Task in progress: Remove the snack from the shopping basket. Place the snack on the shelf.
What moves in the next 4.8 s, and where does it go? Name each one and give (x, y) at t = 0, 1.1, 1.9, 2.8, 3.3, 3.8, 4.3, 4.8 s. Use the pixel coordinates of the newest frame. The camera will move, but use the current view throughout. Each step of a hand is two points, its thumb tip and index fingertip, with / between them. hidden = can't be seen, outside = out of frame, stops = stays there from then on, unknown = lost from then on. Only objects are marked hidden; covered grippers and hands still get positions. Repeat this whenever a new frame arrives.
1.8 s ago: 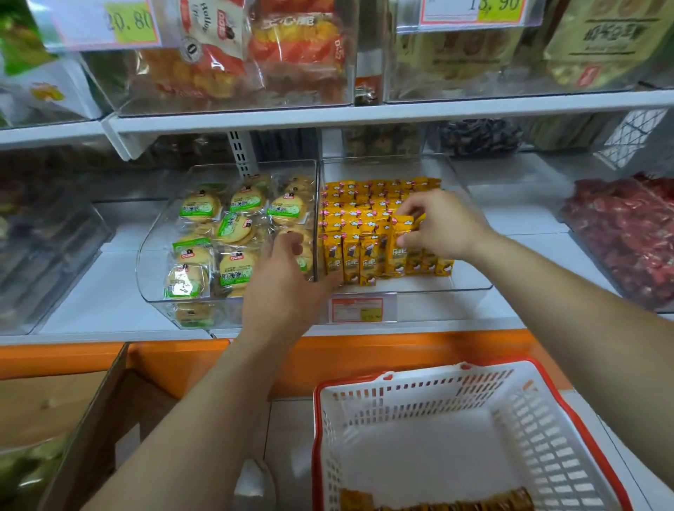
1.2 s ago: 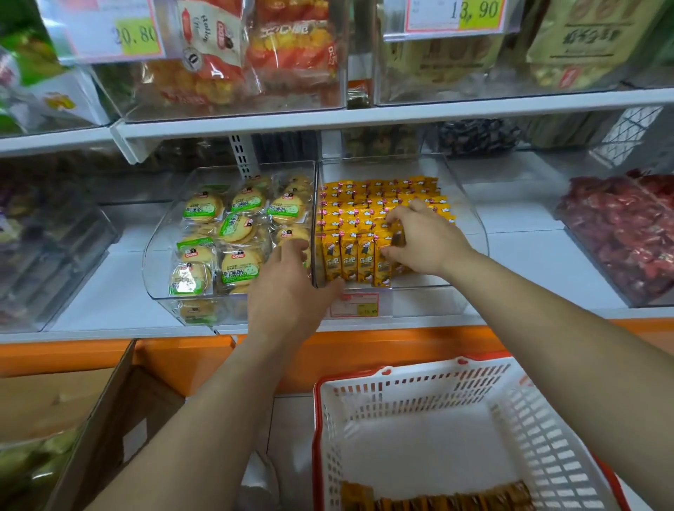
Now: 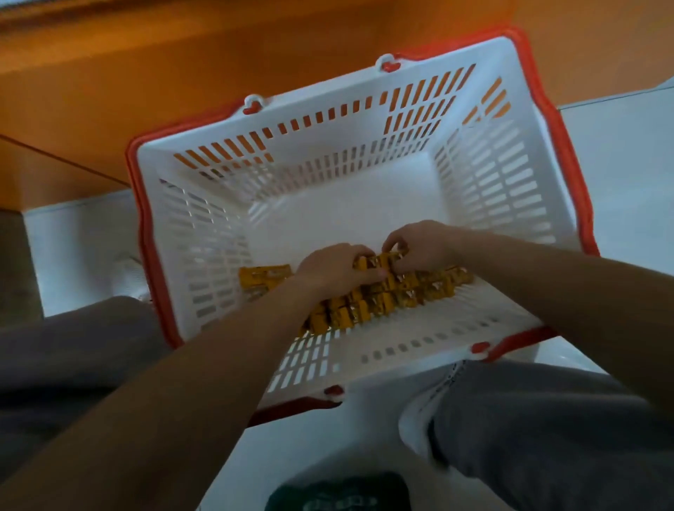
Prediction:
yellow snack packet: (392, 260) (373, 212) (361, 138) outside hidden hidden hidden hidden
yellow snack packet: (366, 263) (351, 221) (283, 219) hidden hidden hidden hidden outside
left hand: (388, 270)/(372, 253) (359, 212)/(336, 212) (321, 186)/(312, 175) unknown
right hand: (387, 267)/(381, 250) (380, 211)/(370, 205) (350, 181)/(345, 127) outside unknown

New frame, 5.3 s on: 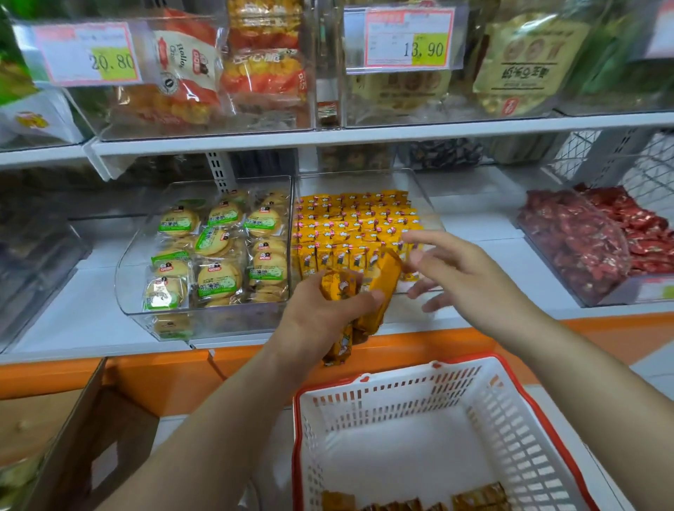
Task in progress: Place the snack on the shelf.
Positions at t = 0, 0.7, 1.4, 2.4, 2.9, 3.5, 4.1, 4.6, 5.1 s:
yellow snack packet: (379, 292) (408, 335) (418, 250) hidden hidden hidden hidden hidden hidden
yellow snack packet: (336, 315) (356, 319) (333, 298) (442, 277) (412, 236) (409, 249) (412, 261) stops
left hand: (381, 290)/(367, 279) (398, 288)/(380, 279) (351, 268)/(349, 264) (416, 278)/(392, 266) (414, 244)/(396, 213) (406, 257)/(404, 225) (409, 265)/(400, 237) (400, 288)/(403, 217) (376, 288)/(400, 217)
right hand: (405, 254)/(395, 239) (401, 314)/(415, 315) (421, 250)/(413, 228) (441, 263)/(446, 242) (448, 234)/(453, 209) (426, 280)/(438, 218) (416, 294)/(439, 218) stops

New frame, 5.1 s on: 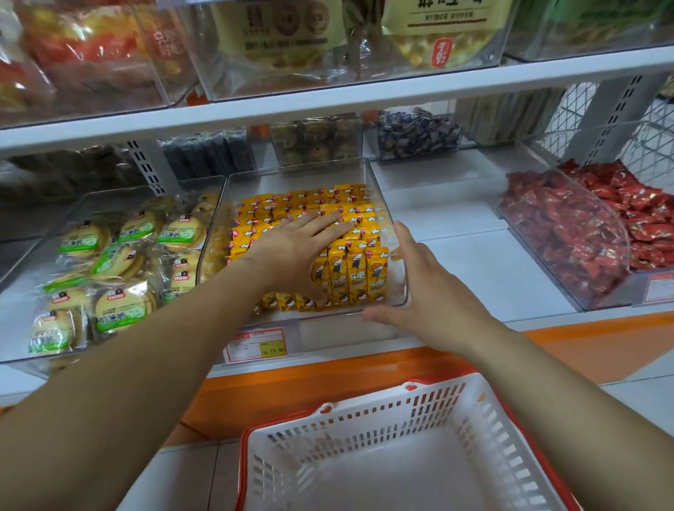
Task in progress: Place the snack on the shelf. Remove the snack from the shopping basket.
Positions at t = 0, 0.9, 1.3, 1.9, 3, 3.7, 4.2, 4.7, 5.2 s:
yellow snack packet: hidden hidden hidden outside outside (433, 445) (441, 456) (349, 422) (280, 336)
yellow snack packet: hidden hidden hidden hidden outside (422, 484) outside (268, 441) (167, 366)
yellow snack packet: hidden hidden hidden hidden outside (397, 471) (301, 462) (225, 395) (122, 337)
yellow snack packet: hidden hidden hidden hidden outside (378, 493) outside (189, 455) (95, 392)
left hand: (328, 303)/(351, 215) (384, 254)/(366, 205) outside/(374, 483) outside outside (410, 461)/(396, 445) outside/(307, 400) (259, 436)/(238, 345) (163, 345)/(131, 295)
right hand: (356, 313)/(390, 219) (374, 317)/(412, 233) (455, 482)/(451, 422) outside outside (416, 460)/(408, 454) (442, 458)/(420, 445) (312, 476)/(346, 396) (265, 332)/(274, 282)

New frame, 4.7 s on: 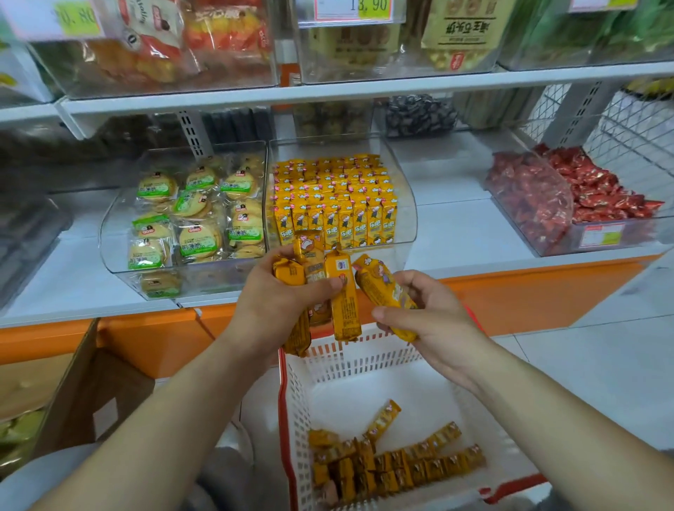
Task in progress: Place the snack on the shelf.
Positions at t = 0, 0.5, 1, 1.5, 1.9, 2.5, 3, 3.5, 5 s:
yellow snack packet: (385, 296) (346, 244) (288, 230) stops
yellow snack packet: (342, 297) (277, 256) (232, 242) (258, 243) (303, 250) (313, 210) (303, 232) (291, 223) (291, 223)
yellow snack packet: (313, 274) (244, 239) (196, 226) (226, 228) (271, 239) (210, 227) (212, 235) (277, 243) (343, 216)
yellow snack packet: (293, 307) (230, 270) (186, 259) (214, 258) (252, 268) (190, 254) (189, 262) (253, 266) (262, 258)
left hand: (343, 287)/(312, 252) (275, 241)/(243, 215) (228, 221)/(191, 207) (255, 222)/(225, 205) (290, 236)/(280, 227) (230, 221)/(218, 217) (230, 227)/(216, 220) (293, 237)/(281, 230) (278, 239)/(273, 231)
right hand: (367, 320)/(381, 286) (335, 239)/(338, 210) (280, 237)/(285, 208) (292, 213)/(288, 202) (300, 266)/(302, 224) (309, 214)/(327, 178) (304, 236)/(304, 212) (313, 224)/(303, 209) (340, 209)/(344, 184)

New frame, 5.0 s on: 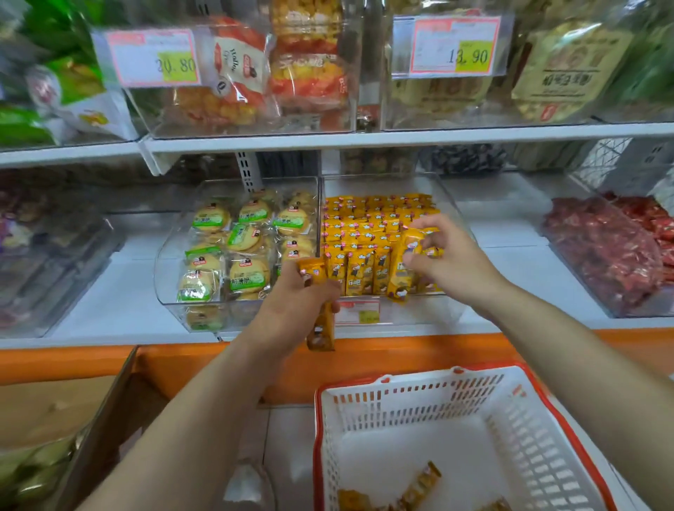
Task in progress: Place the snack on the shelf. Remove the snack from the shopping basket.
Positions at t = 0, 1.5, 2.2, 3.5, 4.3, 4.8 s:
yellow snack packet: (318, 303) (433, 312) (393, 268) hidden hidden hidden
yellow snack packet: hidden hidden hidden hidden (398, 489) (403, 473)
left hand: (337, 285)/(330, 275) (442, 317)/(419, 299) (373, 276)/(369, 231) (412, 496)/(403, 484) (411, 476)/(398, 481) (427, 464)/(421, 468)
right hand: (402, 255)/(407, 229) (450, 279)/(447, 265) (389, 266)/(389, 246) (447, 479)/(444, 446) (429, 486)/(442, 482) (425, 477)/(429, 483)

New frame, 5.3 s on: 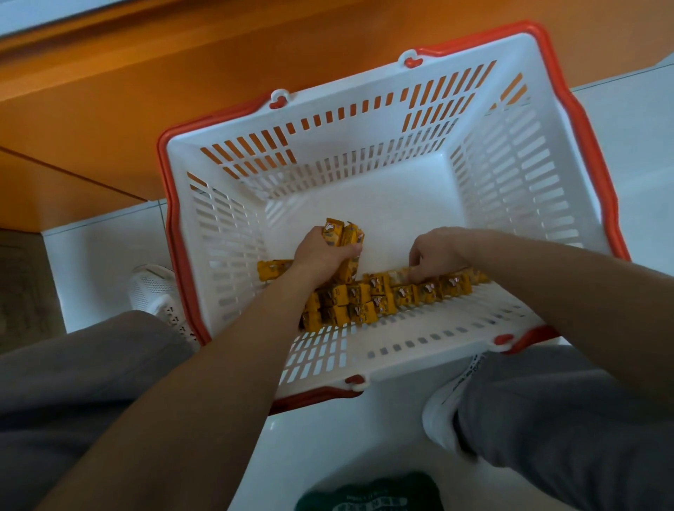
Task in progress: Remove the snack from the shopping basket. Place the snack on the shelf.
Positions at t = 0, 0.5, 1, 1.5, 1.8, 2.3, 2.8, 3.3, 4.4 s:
yellow snack packet: (349, 252) (349, 253) (344, 221) outside hidden hidden hidden hidden hidden
yellow snack packet: (332, 247) (331, 247) (316, 219) outside hidden outside (143, 79) hidden hidden
yellow snack packet: (405, 276) (400, 251) (378, 199) hidden hidden hidden hidden hidden hidden
yellow snack packet: (440, 262) (448, 267) (432, 231) hidden hidden outside outside hidden hidden
left hand: (361, 240)/(337, 234) (360, 239)/(330, 234) (351, 197)/(327, 203) unknown
right hand: (399, 279)/(414, 272) (414, 250)/(423, 247) (382, 191)/(399, 214) outside/(328, 2) unknown

